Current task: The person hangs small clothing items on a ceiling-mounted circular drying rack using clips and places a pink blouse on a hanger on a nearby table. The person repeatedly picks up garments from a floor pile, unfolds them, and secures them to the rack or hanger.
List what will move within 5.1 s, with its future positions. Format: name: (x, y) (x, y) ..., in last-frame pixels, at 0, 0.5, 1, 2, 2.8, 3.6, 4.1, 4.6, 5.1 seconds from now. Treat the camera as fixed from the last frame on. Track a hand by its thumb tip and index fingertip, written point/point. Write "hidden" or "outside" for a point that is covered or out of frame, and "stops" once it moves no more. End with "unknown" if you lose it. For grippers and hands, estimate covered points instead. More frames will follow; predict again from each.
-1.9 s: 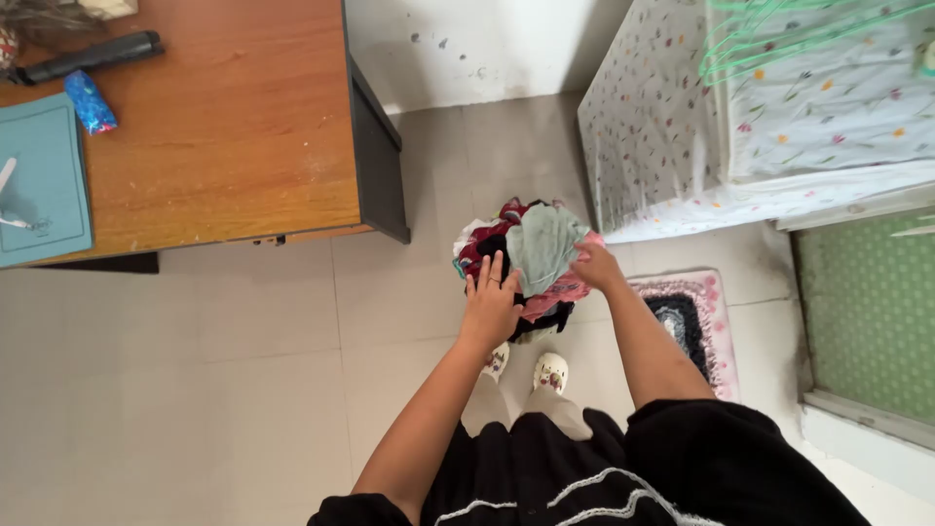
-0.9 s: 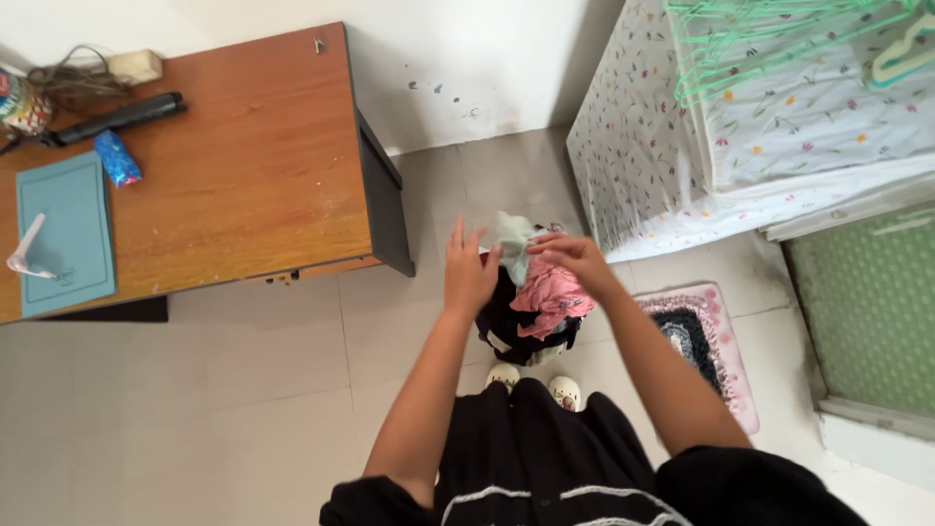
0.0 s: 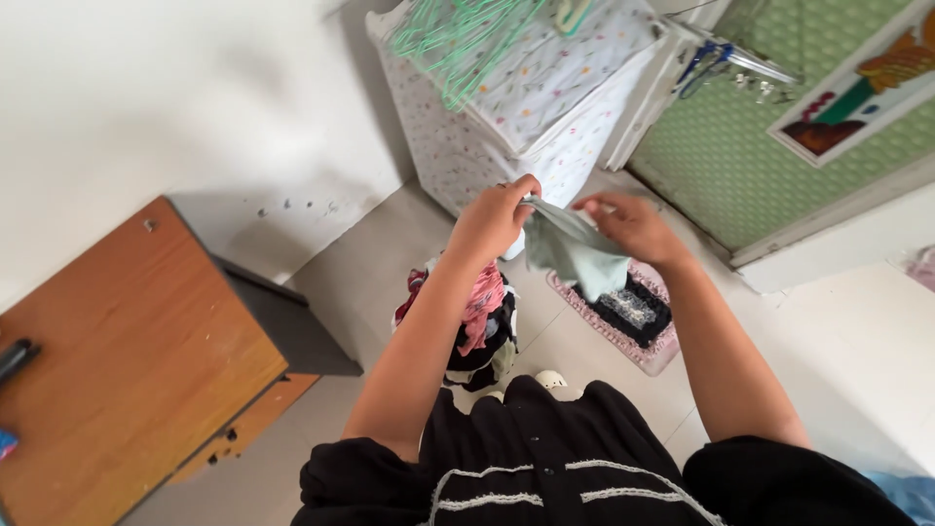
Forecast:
pale green underwear: (576, 248) (538, 245) (552, 234) (543, 263) (627, 214) (730, 148) (734, 150) (733, 169) (704, 146)
left hand: (529, 213)/(536, 197) (495, 213)/(501, 208) (530, 248)/(502, 272) (510, 244)/(499, 226) (593, 195)/(601, 171) (703, 127)/(699, 120) (676, 134)/(668, 135) (718, 144)/(706, 134) (696, 136)/(699, 125)
right hand: (588, 205)/(577, 206) (573, 253)/(583, 239) (601, 199)/(598, 193) (605, 234)/(617, 216) (672, 208)/(679, 188) (782, 132)/(780, 121) (784, 125)/(784, 107) (771, 136)/(773, 122) (713, 127)/(719, 116)

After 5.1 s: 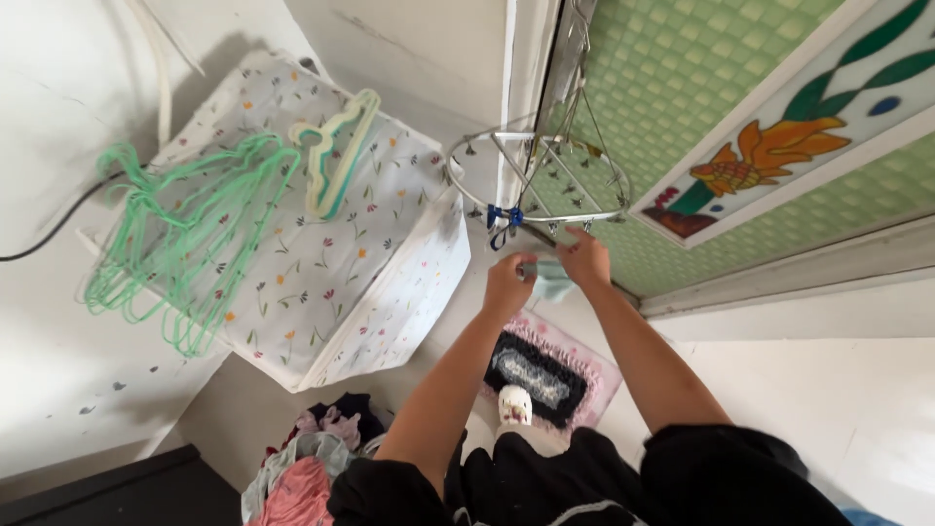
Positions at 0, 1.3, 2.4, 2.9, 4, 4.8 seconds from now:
pale green underwear: (551, 278) (548, 265) (564, 257) (520, 253) (549, 266) (525, 256)
left hand: (534, 277)/(536, 262) (526, 257)/(533, 245) (562, 273)/(561, 263) (537, 272)/(540, 265) (552, 273)/(559, 254) (522, 268)/(518, 260)
right hand: (558, 248)/(565, 230) (542, 239)/(549, 235) (579, 252)/(584, 245) (572, 245)/(579, 244) (566, 247)/(574, 245) (527, 244)/(539, 237)

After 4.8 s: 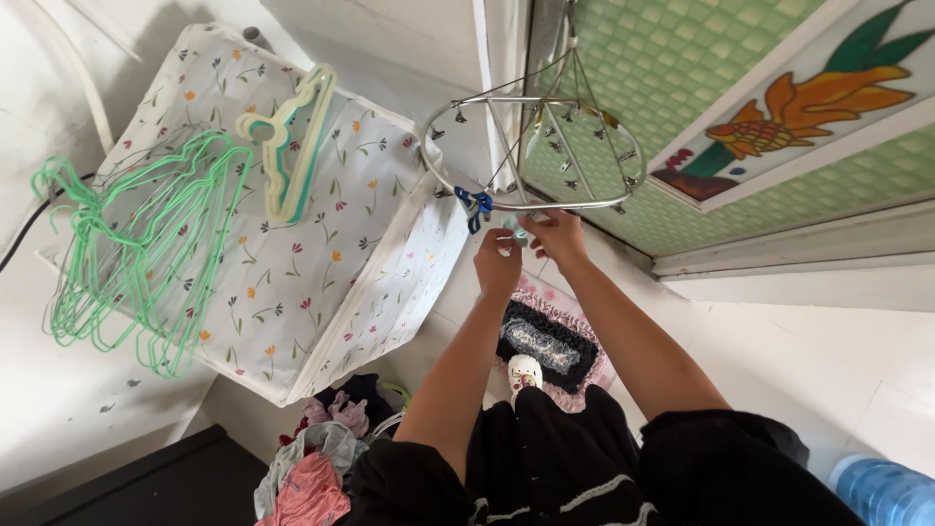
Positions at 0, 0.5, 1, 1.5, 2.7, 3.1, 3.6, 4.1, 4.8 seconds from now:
pale green underwear: (519, 232) (517, 254) (515, 244) (532, 238) (521, 238) (518, 237) (499, 235) (525, 266) (524, 237)
left hand: (516, 247)/(511, 237) (503, 246)/(497, 232) (507, 243)/(505, 222) (491, 266)/(482, 257) (509, 239)/(510, 231) (507, 248)/(508, 245) (512, 262)/(510, 260) (508, 279)/(505, 279) (515, 233)/(515, 233)
right hand: (519, 221)/(533, 209) (526, 223)/(532, 219) (522, 225)/(531, 220) (550, 235)/(544, 220) (519, 210)/(523, 210) (526, 212)/(529, 219) (519, 206)/(524, 216) (533, 200)/(532, 212) (531, 205)/(536, 210)

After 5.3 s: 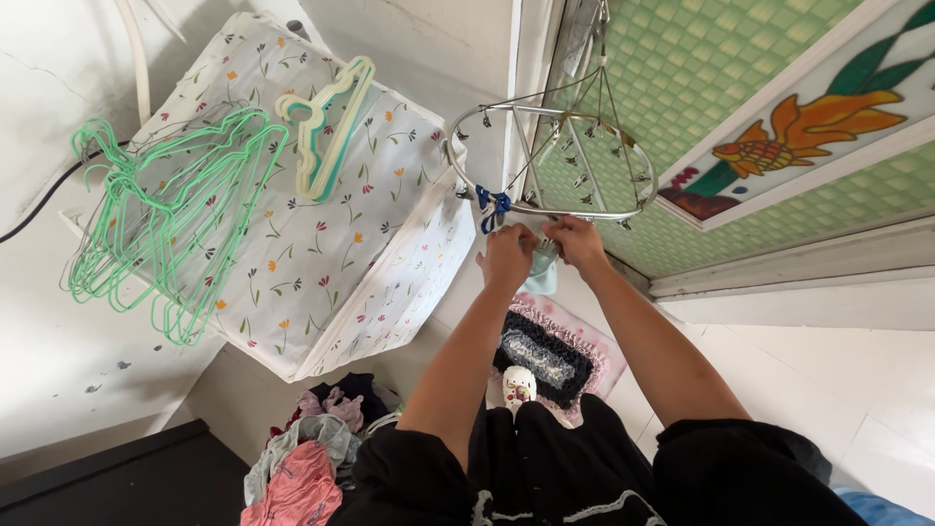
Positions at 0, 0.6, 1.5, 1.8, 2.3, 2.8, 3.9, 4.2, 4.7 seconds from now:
pale green underwear: (542, 269) (528, 235) stops
pink blouse: (297, 487) (297, 487) (283, 494) (287, 479) outside outside (348, 390) (355, 410) (361, 422)
left hand: (534, 240)/(532, 244) (487, 282)/(481, 269) (279, 503)/(273, 497) (289, 515)/(281, 504) (223, 524)/(242, 506) (173, 516)/(139, 500) (320, 343)/(327, 337) (355, 348)/(351, 333) (320, 347)/(345, 346)
right hand: (546, 228)/(551, 234) (532, 249)/(555, 224) (336, 425)/(338, 415) (359, 432)/(369, 417) (264, 525)/outside (186, 502)/(172, 485) (426, 320)/(440, 305) (433, 304)/(425, 316) (404, 387)/(394, 331)

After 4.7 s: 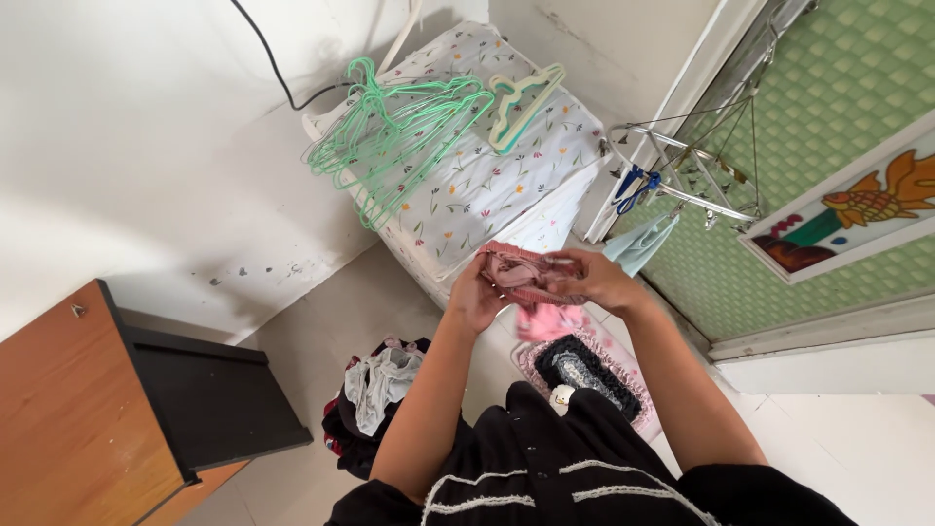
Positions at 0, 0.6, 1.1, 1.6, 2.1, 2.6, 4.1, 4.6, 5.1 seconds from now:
pink blouse: (535, 286) (536, 276) (533, 265) (533, 267) (548, 271) (581, 233) (553, 272) (557, 298) (562, 270)
left hand: (481, 251)/(501, 256) (479, 235)/(498, 245) (502, 288)/(502, 281) (489, 265)/(497, 253) (480, 280)/(471, 286) (565, 318)/(576, 287) (495, 285)/(489, 272) (522, 282)/(528, 276) (444, 249)/(444, 252)
right hand: (550, 293)/(546, 255) (568, 249)/(553, 255) (572, 276)/(575, 266) (591, 284)/(590, 288) (564, 277)/(577, 284) (583, 236)/(595, 245) (599, 231)/(586, 221) (572, 261)/(567, 245) (642, 234)/(641, 228)

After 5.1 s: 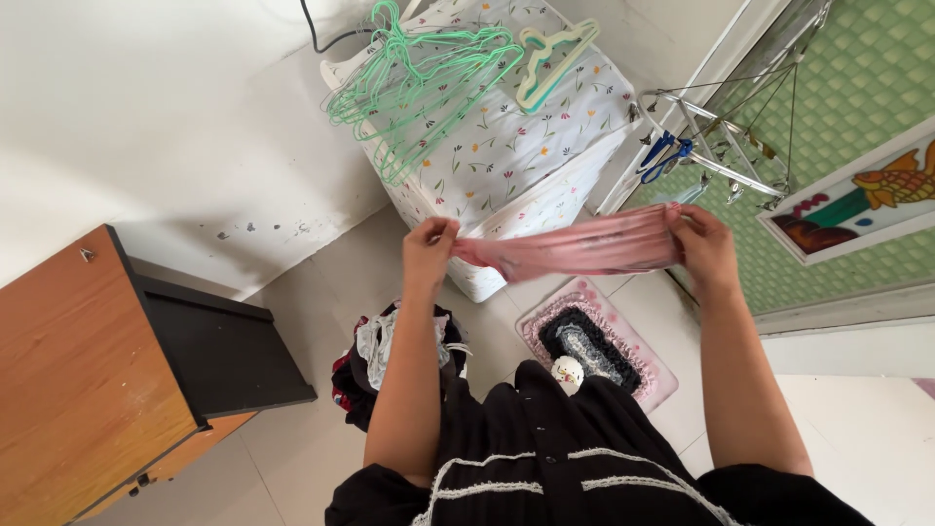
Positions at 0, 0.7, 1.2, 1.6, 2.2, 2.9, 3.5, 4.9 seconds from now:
pink blouse: (577, 247) (510, 287) (505, 238) (523, 235) (543, 172) (491, 164) (486, 158) (415, 242)
cream plastic hanger: (555, 61) (555, 61) (555, 61) (555, 61) (555, 61) (546, 75) (550, 89) (419, 185)
left hand: (457, 221)/(457, 225) (515, 228)/(518, 219) (422, 230)/(417, 212) (471, 215)/(478, 202) (479, 154)/(483, 152) (505, 112)/(499, 122) (484, 114)/(480, 116) (378, 170)/(387, 174)
right hand: (662, 212)/(661, 205) (541, 274)/(532, 272) (569, 221)/(564, 198) (582, 208)/(567, 180) (601, 158)/(598, 136) (565, 77)/(557, 69) (574, 62)/(565, 63) (455, 204)/(461, 197)

